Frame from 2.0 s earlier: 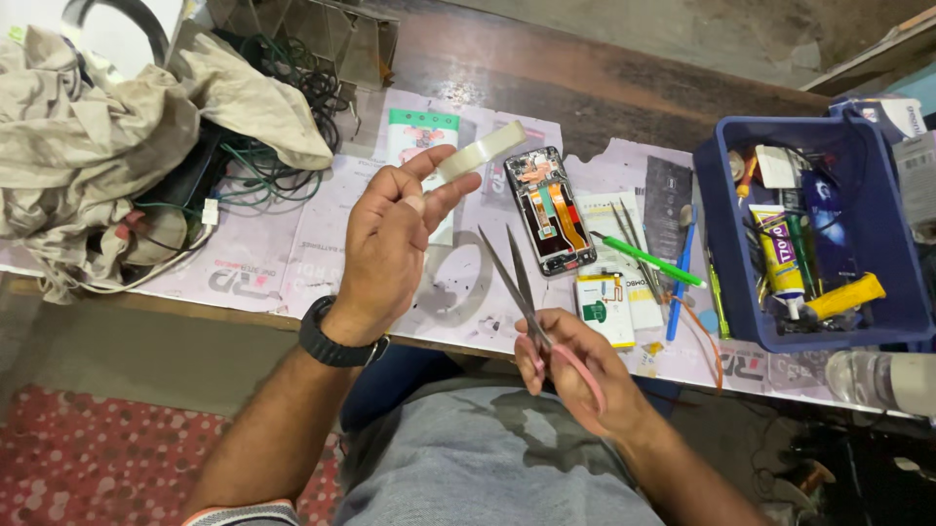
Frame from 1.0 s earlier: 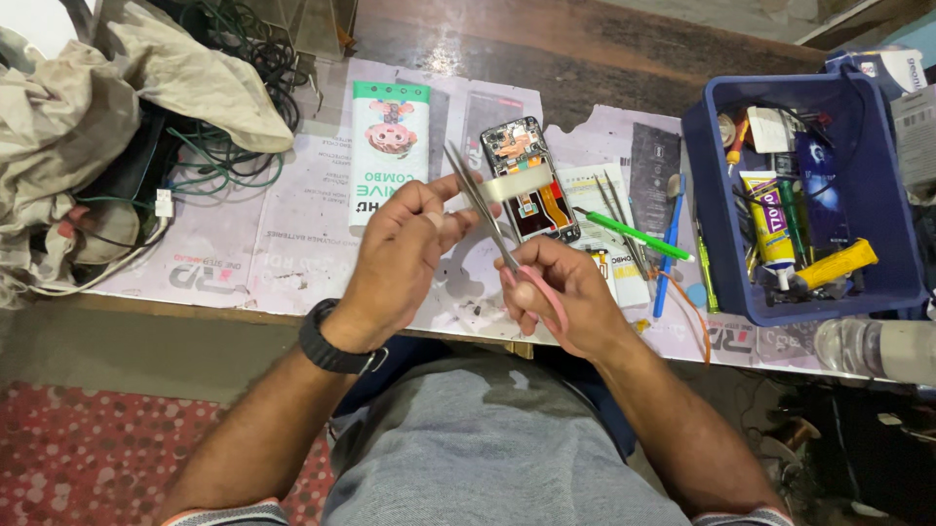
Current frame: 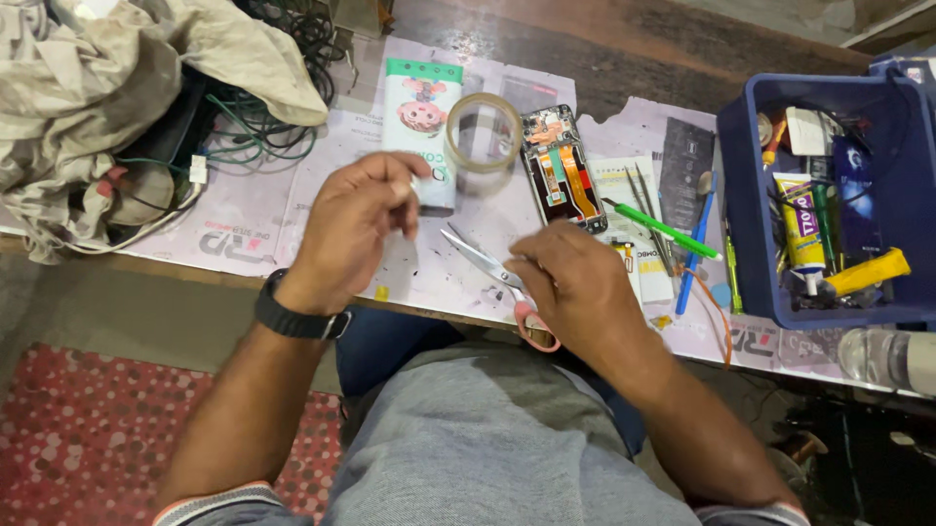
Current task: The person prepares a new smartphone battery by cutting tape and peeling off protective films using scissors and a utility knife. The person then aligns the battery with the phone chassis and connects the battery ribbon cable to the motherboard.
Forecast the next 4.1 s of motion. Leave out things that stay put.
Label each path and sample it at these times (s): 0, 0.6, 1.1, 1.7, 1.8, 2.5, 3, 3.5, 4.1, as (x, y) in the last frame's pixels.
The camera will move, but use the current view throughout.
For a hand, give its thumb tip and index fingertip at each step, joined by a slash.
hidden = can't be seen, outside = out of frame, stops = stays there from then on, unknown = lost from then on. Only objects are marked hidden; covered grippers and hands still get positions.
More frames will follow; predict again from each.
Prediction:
roll of clear tape: (484, 133) (484, 133) (484, 133) (484, 133) (484, 133) (528, 168) (565, 198) (562, 237) (580, 239)
left hand: (399, 186)/(407, 193) (471, 233)/(466, 235) (522, 229)/(517, 216) (491, 236)/(493, 270) (476, 241)/(478, 254) (584, 264)/(544, 220) (505, 137)/(494, 113) (518, 255)/(511, 238) (520, 255)/(528, 228)
right hand: (514, 265)/(521, 250) (481, 248)/(480, 226) (534, 227)/(519, 238) (532, 265)/(526, 240) (542, 247)/(541, 225) (470, 190)/(477, 174) (545, 233)/(546, 230) (560, 277)/(616, 251) (582, 280)/(603, 251)

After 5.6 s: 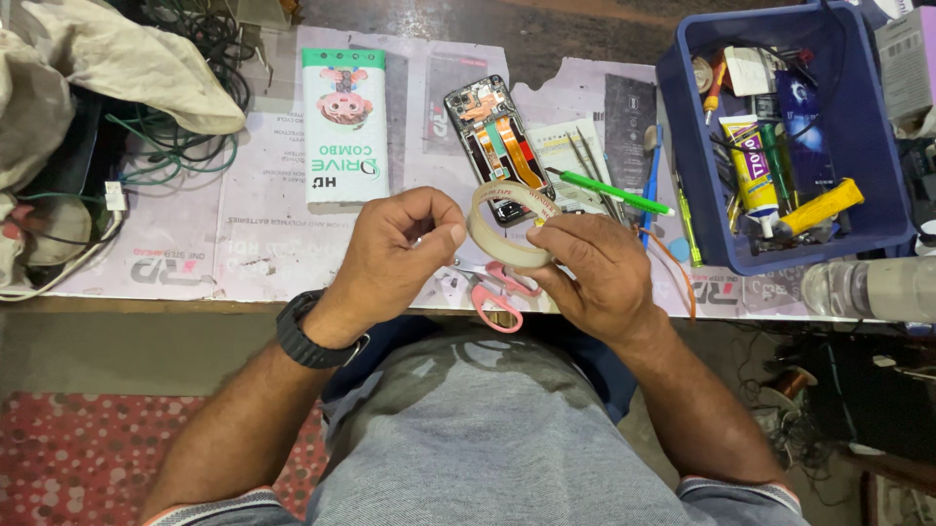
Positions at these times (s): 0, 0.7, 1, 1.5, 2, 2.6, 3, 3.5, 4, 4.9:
roll of clear tape: (513, 224) (515, 231) (512, 227) (455, 152) (449, 159) (472, 182) (475, 179) (463, 131) (481, 159) (473, 166)
pink-handled scissors: (471, 275) (471, 275) (471, 275) (468, 270) (480, 276) (507, 166) (510, 161) (497, 291) (474, 254) (473, 248)
left hand: (459, 232)/(458, 238) (452, 232)/(452, 241) (447, 225)/(448, 238) (397, 161)/(407, 171) (388, 162)/(397, 170) (435, 180)/(449, 179) (426, 182)/(445, 181) (401, 142)/(422, 141) (422, 170)/(437, 171) (406, 180)/(420, 178)
right hand: (524, 270)/(536, 232) (535, 265)/(544, 227) (531, 257)/(538, 218) (496, 298)/(498, 278) (501, 306)/(505, 288) (514, 197)/(545, 155) (520, 177)/(534, 140) (512, 321)/(489, 301) (482, 274)/(473, 266) (479, 276)/(470, 269)

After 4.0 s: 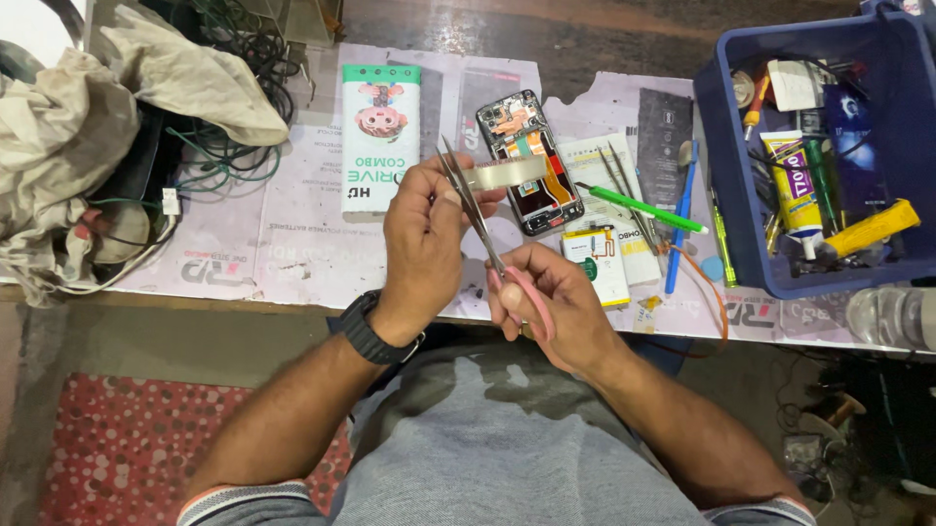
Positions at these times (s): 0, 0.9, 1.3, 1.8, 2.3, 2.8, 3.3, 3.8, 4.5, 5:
roll of clear tape: (507, 174) (500, 181) (398, 184) (373, 171) stops
pink-handled scissors: (497, 267) (496, 262) (477, 291) (488, 242) (504, 267) stops
phone battery with yellow edges: (595, 267) (595, 267) (595, 267) (595, 267) (595, 267) (595, 267) (595, 267) (596, 258) (608, 254) (590, 206)
left hand: (449, 184)/(464, 185) (434, 194)/(447, 192) (333, 191)/(347, 187) (336, 196)/(339, 206) (476, 235)/(471, 219) (495, 239)/(493, 220) (535, 268)/(527, 237) (573, 289)/(568, 276) (604, 233)/(603, 185) (582, 193)/(597, 153)
right hand: (505, 289)/(495, 280) (501, 290)/(493, 282) (487, 321)/(505, 298) (488, 274)/(488, 269) (511, 258)/(519, 248) (519, 257)/(526, 249) (611, 262)/(625, 242) (599, 273)/(630, 236) (627, 267)/(684, 222) (625, 210)/(699, 130)

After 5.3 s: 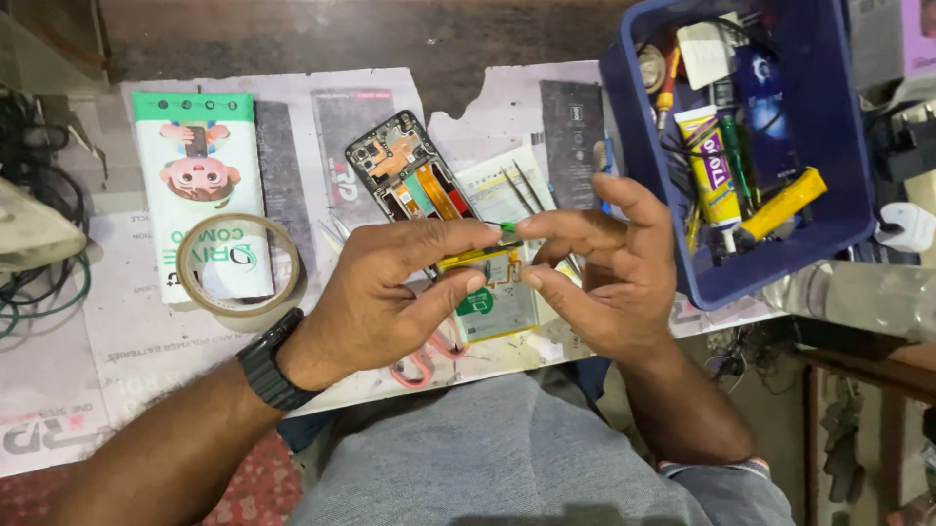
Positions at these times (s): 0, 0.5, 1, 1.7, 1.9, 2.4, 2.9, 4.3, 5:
phone battery with yellow edges: (490, 292) (487, 262) (488, 261) (481, 250) (478, 252) (476, 254) (466, 263) (467, 243) (458, 258)
left hand: (476, 282)/(489, 233) (473, 266)/(487, 220) (453, 271)/(487, 231) (474, 258)/(473, 233) (469, 251)/(468, 234) (459, 254)/(462, 237) (453, 246)/(458, 236) (453, 251)/(457, 236) (447, 243)/(448, 233)
right hand: (532, 277)/(598, 178) (529, 245)/(564, 160) (527, 247)/(550, 177) (507, 249)/(550, 201) (503, 248)/(547, 204) (496, 248)/(541, 207) (484, 260)/(524, 190) (511, 267)/(526, 218) (484, 256)/(506, 188)

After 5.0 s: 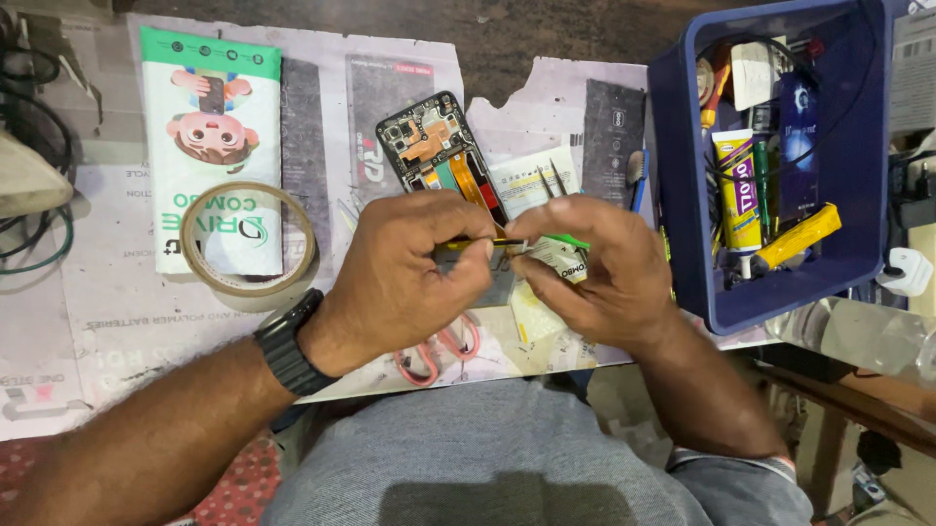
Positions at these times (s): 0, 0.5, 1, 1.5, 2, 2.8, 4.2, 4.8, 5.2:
phone battery with yellow edges: (494, 267) (483, 263) (509, 250) (486, 233) (501, 233) (496, 247) (477, 256) (474, 250) (475, 247)
green utility knife: (567, 241) (567, 241) (567, 241) (567, 241) (567, 241) (567, 241) (555, 298) (538, 286) (538, 286)
left hand: (483, 249)/(485, 238) (473, 227)/(479, 224) (478, 226)/(491, 228) (460, 213)/(472, 208) (458, 204)/(474, 202) (463, 211)/(474, 214) (450, 209)/(459, 211) stops
right hand: (515, 265)/(560, 200) (509, 259)/(563, 171) (529, 233)/(582, 146) (518, 242)/(496, 229) (548, 249)/(592, 203) (510, 245)/(562, 176) (562, 321)/(605, 254) (538, 303)/(585, 232) (537, 307)/(584, 235)

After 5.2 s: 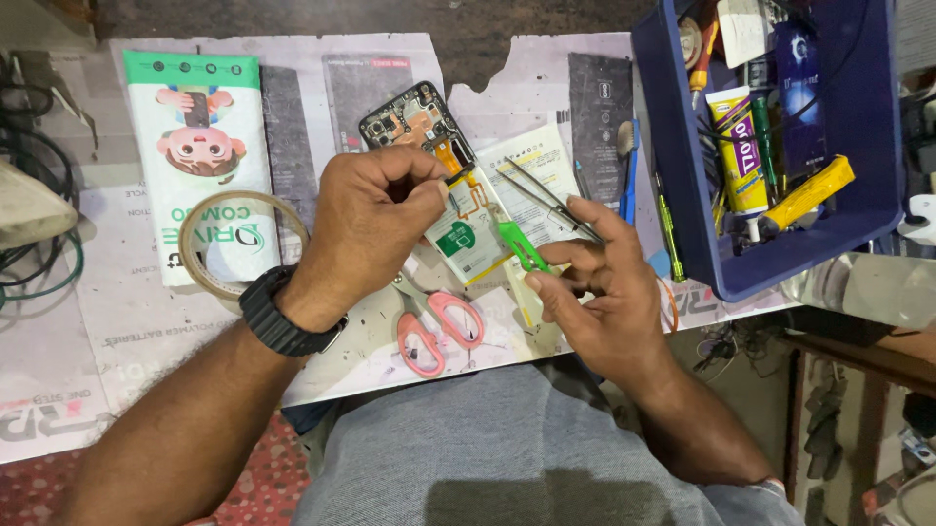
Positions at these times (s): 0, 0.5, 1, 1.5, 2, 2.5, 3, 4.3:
green utility knife: (532, 259) (526, 256) (534, 256) (537, 272) (561, 268) (553, 272) (544, 264) (558, 260)
right hand: (539, 282)/(579, 206) (534, 280)/(571, 223) (540, 272)/(581, 241) (548, 289)/(588, 258) (574, 291)/(617, 256) (563, 295)/(598, 256) (550, 285)/(589, 247) (564, 284)/(606, 252)

